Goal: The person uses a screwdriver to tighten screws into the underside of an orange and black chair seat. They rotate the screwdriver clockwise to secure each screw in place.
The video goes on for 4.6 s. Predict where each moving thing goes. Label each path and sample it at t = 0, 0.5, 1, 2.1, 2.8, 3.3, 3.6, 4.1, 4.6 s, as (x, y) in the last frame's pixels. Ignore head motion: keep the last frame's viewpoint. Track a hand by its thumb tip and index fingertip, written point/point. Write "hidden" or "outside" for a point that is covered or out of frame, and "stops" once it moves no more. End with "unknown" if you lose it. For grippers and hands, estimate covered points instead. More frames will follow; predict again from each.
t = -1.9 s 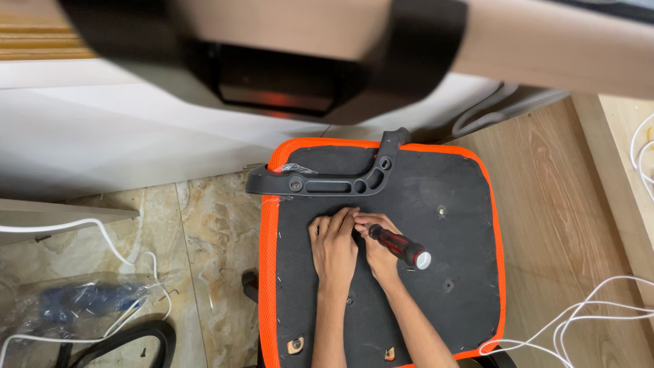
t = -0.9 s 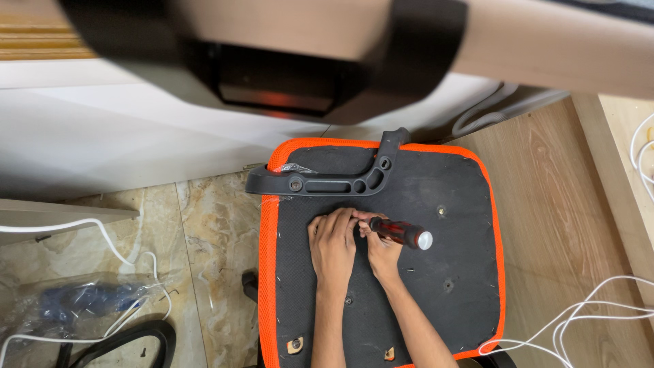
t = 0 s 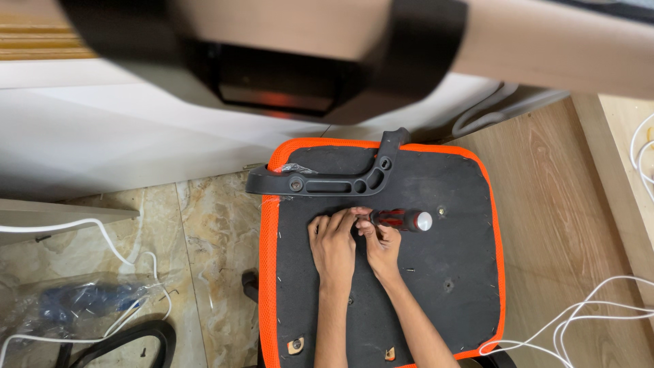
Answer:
red and black screwdriver: (393, 219) (393, 227) (396, 223) (418, 222) (400, 208) (406, 210) (417, 200) (418, 213) (419, 213)
left hand: (347, 224)/(349, 209) (351, 217)/(350, 209) (357, 220)/(359, 208) (366, 221)/(359, 211) (362, 216)/(357, 205) (361, 212)/(360, 205) (362, 216)/(362, 202) (365, 219)/(368, 206) (372, 213)/(366, 205)
right hand: (363, 222)/(357, 214) (361, 222)/(361, 215) (368, 218)/(367, 213) (376, 218)/(375, 214) (367, 211)/(365, 206) (372, 213)/(366, 206) (377, 210)/(373, 205) (374, 211)/(377, 208) (381, 211)/(380, 208)

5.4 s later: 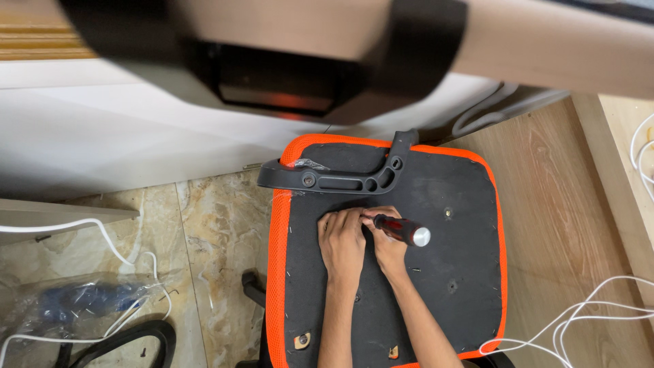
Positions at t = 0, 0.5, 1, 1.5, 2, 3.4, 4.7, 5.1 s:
red and black screwdriver: (395, 228) (407, 217) (417, 213) (405, 222) (403, 234) (406, 220) (423, 230) (436, 174)
left hand: (356, 214)/(358, 209) (360, 220)/(361, 207) (363, 220)/(366, 206) (363, 220)/(365, 208) (361, 218)/(363, 207) (360, 220)/(362, 208) (358, 220)/(361, 205) (380, 226)/(381, 216)
right hand: (364, 219)/(367, 215) (370, 215)/(371, 211) (380, 213)/(372, 207) (373, 217)/(373, 210) (367, 220)/(375, 215) (370, 216)/(371, 210) (379, 219)/(378, 215) (428, 206)/(416, 208)

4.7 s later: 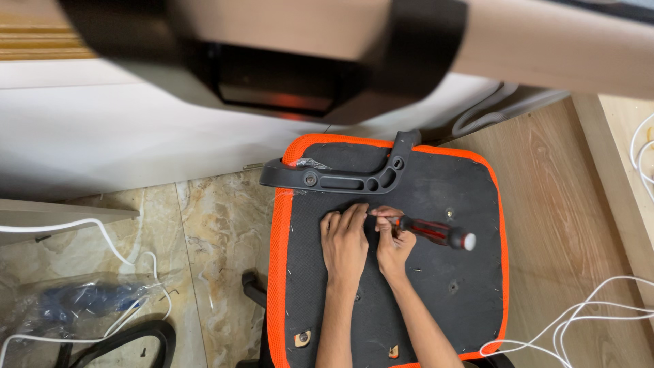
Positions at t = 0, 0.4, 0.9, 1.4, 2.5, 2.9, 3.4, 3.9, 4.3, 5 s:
red and black screwdriver: (424, 229) (437, 173) (452, 171) (459, 181) (439, 209) (447, 212) (450, 213) (454, 216) (452, 217) (456, 242)
small dark screw: (418, 269) hidden hidden hidden (388, 251) (394, 252) (394, 253) (394, 256) (393, 256) hidden
left hand: (359, 219)/(361, 204) (381, 225)/(382, 216) (421, 276)/(412, 259) (403, 262)/(409, 246) (380, 259)/(378, 248) (383, 260)/(385, 250) (380, 268)/(386, 254) (385, 270)/(387, 260) (383, 269)/(387, 260) (386, 265)/(391, 245)
right hand: (380, 218)/(378, 214) (429, 205)/(417, 207) (443, 198)/(430, 204) (444, 208)/(437, 212) (409, 236)/(401, 236) (417, 237)/(409, 239) (418, 240)/(410, 240) (419, 244)/(411, 243) (418, 244)/(410, 242) (416, 259)/(409, 256)

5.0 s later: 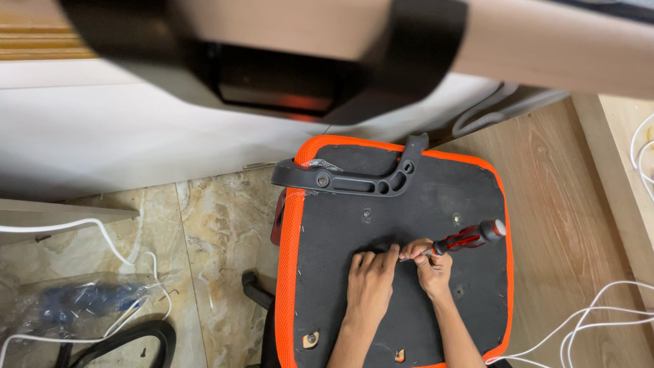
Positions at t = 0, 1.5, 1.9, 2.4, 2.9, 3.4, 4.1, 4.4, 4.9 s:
red and black screwdriver: (458, 241) (450, 250) (451, 252) (443, 263) (438, 268) (438, 262) (442, 256) (436, 253) (435, 263)
left hand: (388, 264)/(393, 244) (386, 263)/(391, 249) (395, 267)/(391, 253) (384, 265)/(390, 259) stops
right hand: (418, 257)/(411, 255) (410, 256)/(406, 260) (401, 261)/(407, 257) (408, 265)/(403, 261) (404, 268)/(400, 263) (403, 263)/(406, 258) (404, 261)/(406, 254) (399, 261)/(405, 255) (415, 269)/(408, 249)

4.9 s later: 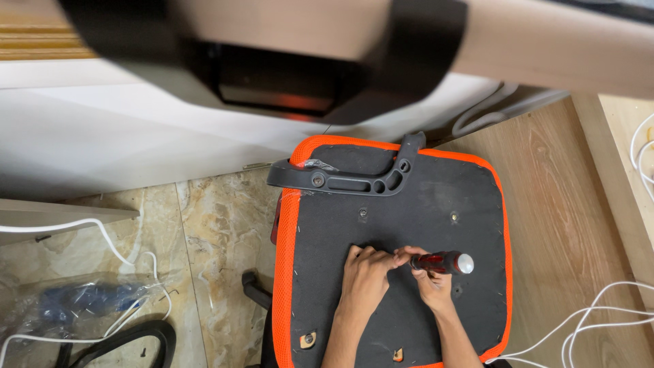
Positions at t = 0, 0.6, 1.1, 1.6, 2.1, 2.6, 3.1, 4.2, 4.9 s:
red and black screwdriver: (434, 263) (442, 269) (437, 275) (439, 276) (437, 277) (443, 276) (435, 277) (430, 270) (434, 274)
left hand: (385, 261)/(393, 260) (400, 269)/(399, 258) (391, 267)/(404, 260) (390, 267)/(404, 260) (392, 268)/(405, 261) (396, 270)/(407, 261) (393, 269)/(407, 258) (396, 262)/(402, 258) (398, 263)/(406, 261)
right hand: (414, 269)/(407, 248) (414, 273)/(429, 259) (412, 282)/(423, 263) (416, 283)/(417, 265) (422, 281)/(409, 261) (408, 282)/(430, 262) (411, 284)/(417, 265) (407, 277)/(411, 256) (419, 278)/(417, 262)

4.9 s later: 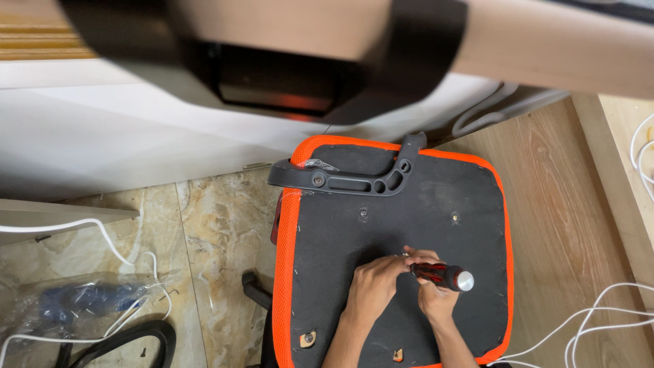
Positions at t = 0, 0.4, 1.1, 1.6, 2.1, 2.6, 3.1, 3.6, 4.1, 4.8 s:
red and black screwdriver: (434, 274) (440, 274) (444, 273) (434, 271) (430, 271) (431, 275) (447, 279) (444, 274) stops
left hand: (398, 263)/(406, 261) (398, 264)/(407, 262) (398, 267)/(407, 264) (408, 271)/(407, 263) (399, 265)/(405, 261) (398, 267)/(407, 259) (416, 268)/(420, 265) (412, 271)/(422, 260) (398, 271)/(408, 259) (396, 269)/(408, 258)
right hand: (419, 278)/(417, 262) (421, 284)/(413, 265) (415, 280)/(425, 262) (418, 279)/(416, 259) (423, 283)/(409, 262) (411, 279)/(415, 263) (432, 290)/(431, 255) (438, 292)/(430, 262) (432, 282)/(436, 260) (421, 279)/(423, 262)

